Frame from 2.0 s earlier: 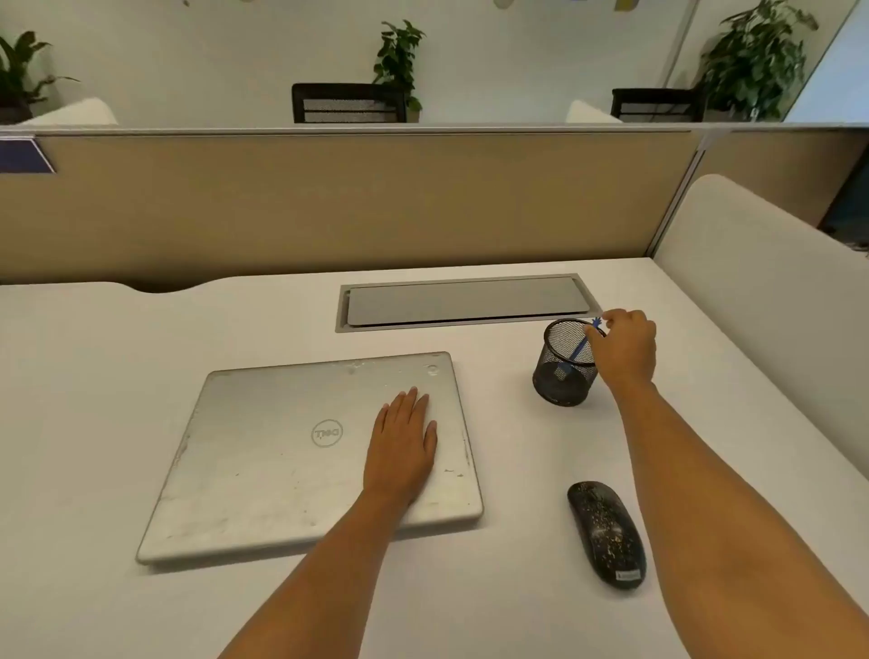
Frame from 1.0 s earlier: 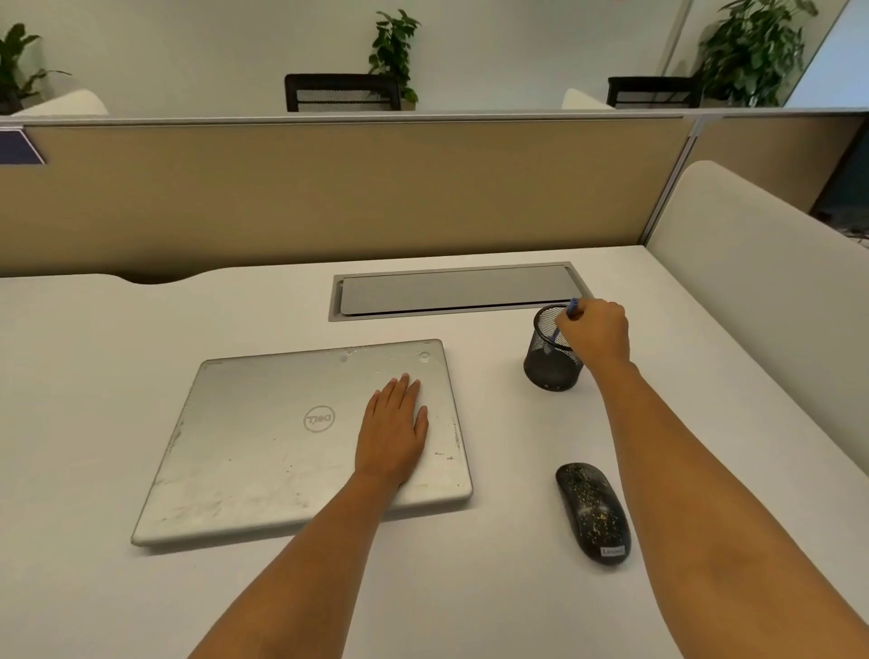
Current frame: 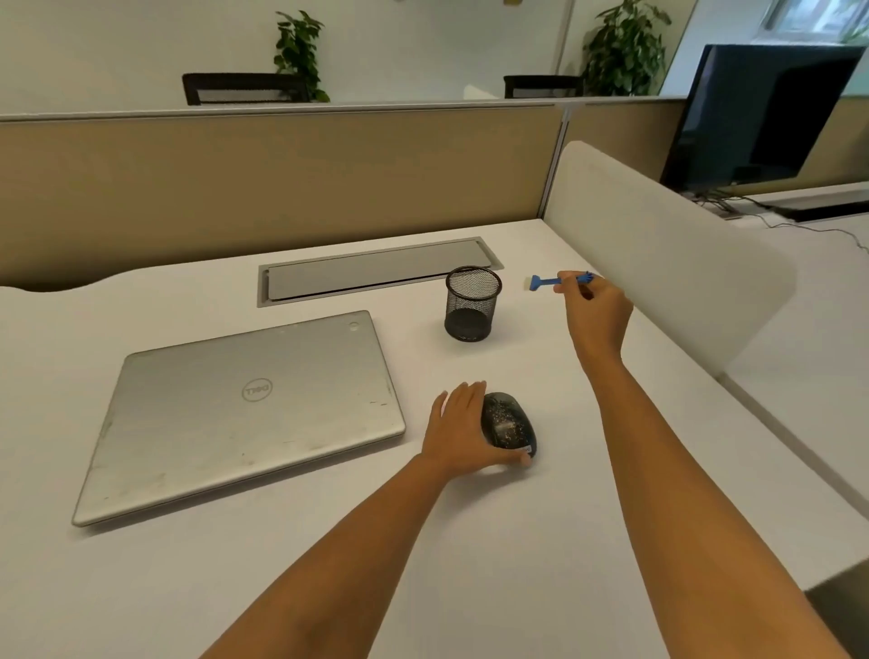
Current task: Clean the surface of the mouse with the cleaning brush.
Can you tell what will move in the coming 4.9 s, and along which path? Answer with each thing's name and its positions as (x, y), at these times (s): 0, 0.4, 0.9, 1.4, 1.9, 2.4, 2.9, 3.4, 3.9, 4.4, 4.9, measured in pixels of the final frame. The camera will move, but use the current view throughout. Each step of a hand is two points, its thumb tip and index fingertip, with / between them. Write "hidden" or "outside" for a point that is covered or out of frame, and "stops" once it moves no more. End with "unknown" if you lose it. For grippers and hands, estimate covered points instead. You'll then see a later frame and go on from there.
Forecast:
small blue cleaning brush: (557, 281) (575, 296) (571, 303) (558, 319) (548, 355) (537, 482) (598, 539) (694, 574) (763, 633) (792, 638) (780, 622)
black wireless mouse: (508, 425) (512, 426) (510, 426) (513, 423) (505, 448) (495, 564) (557, 607) (646, 635) outside outside outside
left hand: (531, 453)/(484, 380) (541, 465)/(493, 385) (536, 460)/(491, 385) (535, 463)/(503, 378) (533, 501)/(491, 393) (530, 645)/(480, 488) outside/(539, 520) outside/(617, 545) outside/(679, 591) outside/(705, 619) outside/(690, 623)
right hand: (570, 272)/(565, 277) (587, 288)/(580, 295) (582, 297)/(577, 301) (565, 308)/(562, 311) (552, 345)/(551, 346) (537, 481)/(533, 457) (606, 545)/(590, 511) (706, 584)/(680, 549) (783, 645)/(743, 603) (817, 626)/(789, 612) (813, 618)/(801, 615)

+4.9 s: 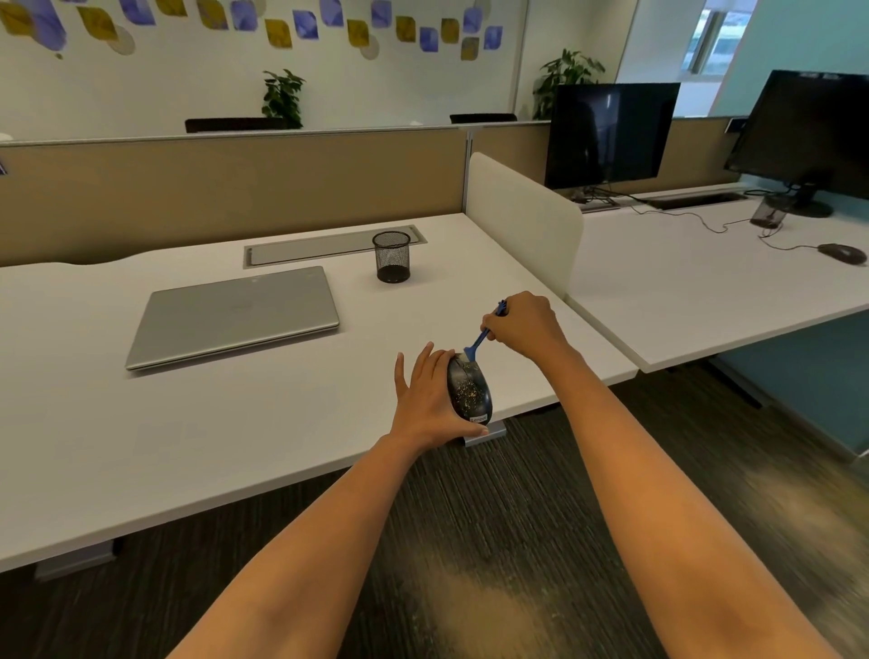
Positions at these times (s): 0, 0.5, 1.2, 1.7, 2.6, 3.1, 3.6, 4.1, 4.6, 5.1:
black wireless mouse: (468, 389) (469, 392) (484, 381) (467, 388) (463, 386) (465, 386) (468, 387) (465, 388) stops
left hand: (492, 427)/(455, 349) (492, 429)/(456, 351) (506, 420)/(473, 338) (489, 424)/(457, 347) (483, 419)/(451, 349) (485, 422)/(453, 349) (488, 423)/(456, 349) (485, 421)/(455, 348) stops
right hand: (491, 321)/(498, 332) (496, 321)/(502, 331) (494, 316)/(493, 316) (487, 323)/(485, 321) (487, 337)/(484, 336) (474, 337)/(472, 336) (486, 319)/(493, 336) (489, 315)/(490, 329) (479, 317)/(481, 333) (480, 323)/(483, 333)

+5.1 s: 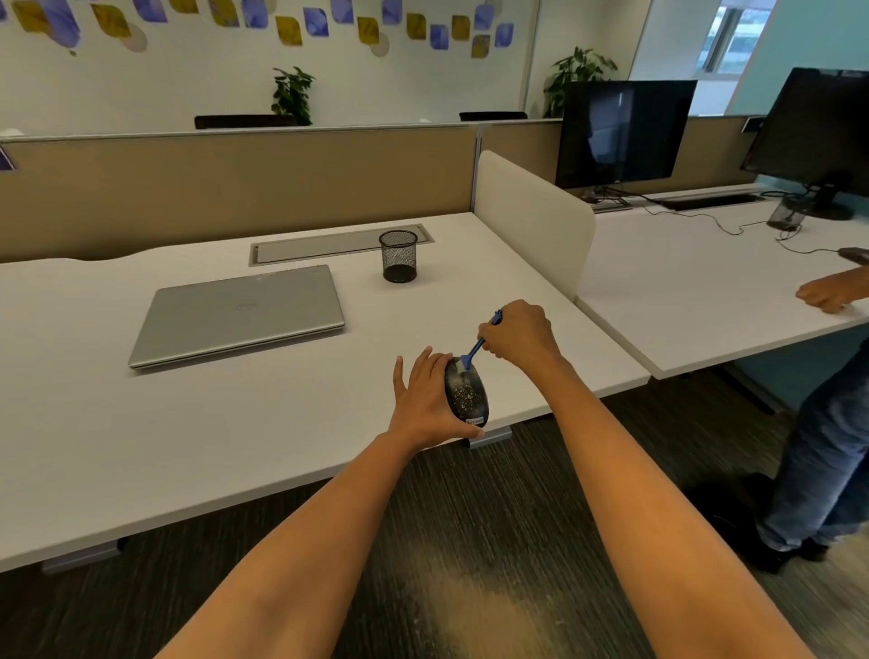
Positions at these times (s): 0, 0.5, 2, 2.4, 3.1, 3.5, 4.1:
small blue cleaning brush: (479, 342) (485, 340) (482, 343) (494, 351) (470, 379) (458, 399) (468, 384)
black wireless mouse: (466, 391) (470, 390) (467, 391) (472, 400) (461, 413) (452, 426) (464, 414)
left hand: (487, 428)/(455, 352) (492, 427)/(458, 351) (487, 427)/(456, 351) (493, 437)/(461, 360) (483, 451)/(449, 370) (471, 467)/(440, 380) (486, 453)/(453, 369)
right hand: (488, 326)/(491, 337) (494, 324)/(498, 334) (484, 333)/(482, 330) (495, 341)/(491, 339) (467, 370)/(465, 366) (455, 386)/(455, 381) (467, 385)/(453, 379)

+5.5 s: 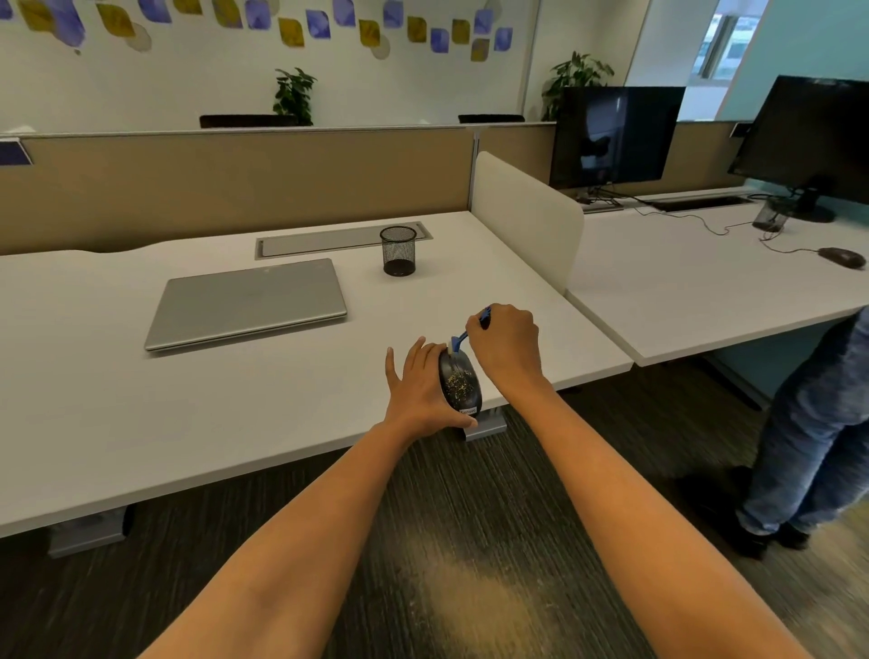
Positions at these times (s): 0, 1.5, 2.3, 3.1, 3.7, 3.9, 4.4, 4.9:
small blue cleaning brush: (467, 333) (465, 330) (462, 326) (463, 326) (474, 333) (489, 333) (489, 356) (482, 354)
right hand: (479, 311)/(479, 327) (474, 314)/(478, 328) (464, 314)/(466, 314) (463, 319)/(463, 318) (477, 323)/(473, 321) (488, 323)/(484, 323) (492, 348)/(484, 346) (488, 350)/(480, 347)

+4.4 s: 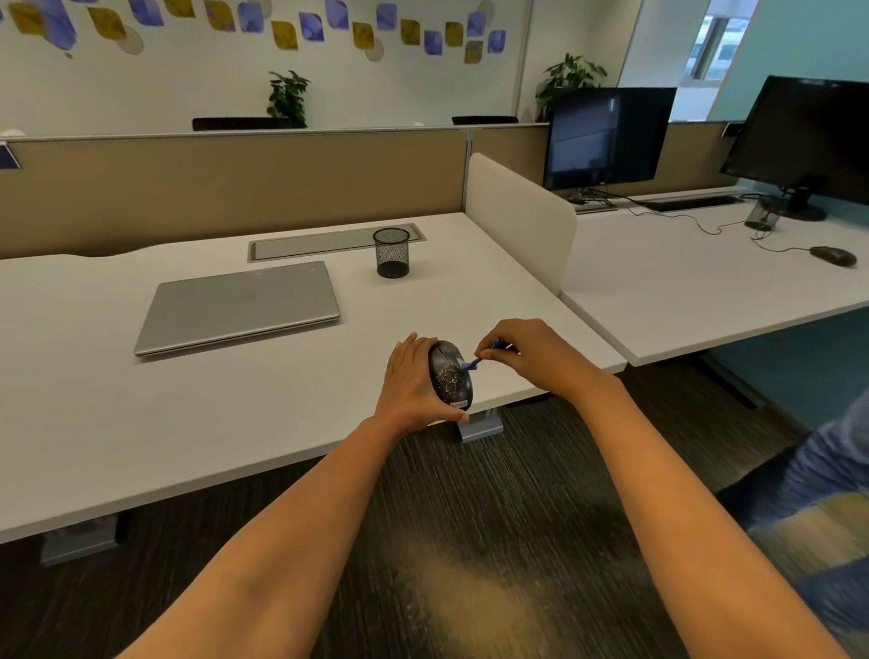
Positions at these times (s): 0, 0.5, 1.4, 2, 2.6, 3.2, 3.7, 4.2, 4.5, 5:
small blue cleaning brush: (481, 357) (473, 356) (494, 390) (501, 392) (490, 397) (487, 396) (491, 368) (464, 352) (469, 347) (460, 375)
black wireless mouse: (451, 376) (454, 380) (463, 389) (462, 387) (459, 392) stops
left hand: (470, 411)/(437, 338) (474, 414)/(438, 342) (483, 422)/(447, 350) (483, 420)/(445, 348) (479, 426)/(442, 354) stops
right hand: (484, 350)/(476, 348) (479, 352)/(472, 349) (502, 389)/(491, 383) (504, 390)/(494, 385) (493, 395)/(477, 388) (488, 389)/(481, 383) (499, 348)/(495, 357) (472, 334)/(472, 340) (478, 328)/(478, 338) (462, 361)/(463, 364)

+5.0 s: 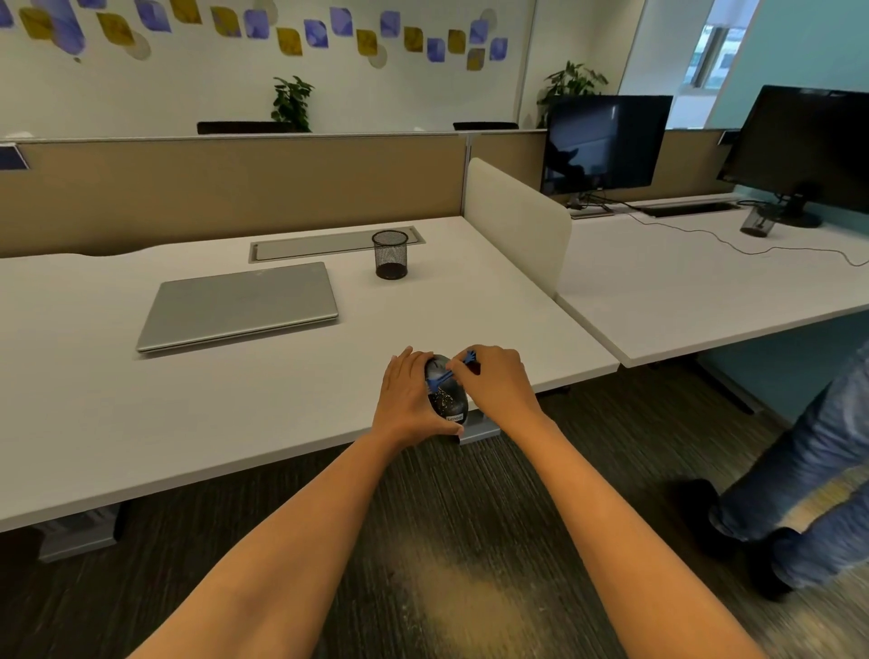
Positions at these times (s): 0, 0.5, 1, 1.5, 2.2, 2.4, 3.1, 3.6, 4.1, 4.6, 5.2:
small blue cleaning brush: (452, 371) (456, 374) (470, 367) (475, 377) (477, 416) (463, 383) (454, 387) (464, 379) (461, 394) (467, 405) (466, 405)
black wireless mouse: (447, 390) (446, 390) (445, 389) (439, 393) (429, 383) (435, 384) (442, 386) (435, 384) stops
right hand: (453, 357)/(455, 360) (459, 359)/(458, 363) (477, 353)/(476, 361) (482, 362)/(479, 368) (479, 416)/(468, 403) (472, 395)/(463, 382) (458, 377)/(454, 378) (471, 370)/(466, 369) (467, 386)/(464, 382) (470, 397)/(466, 393) (470, 399)/(465, 396)

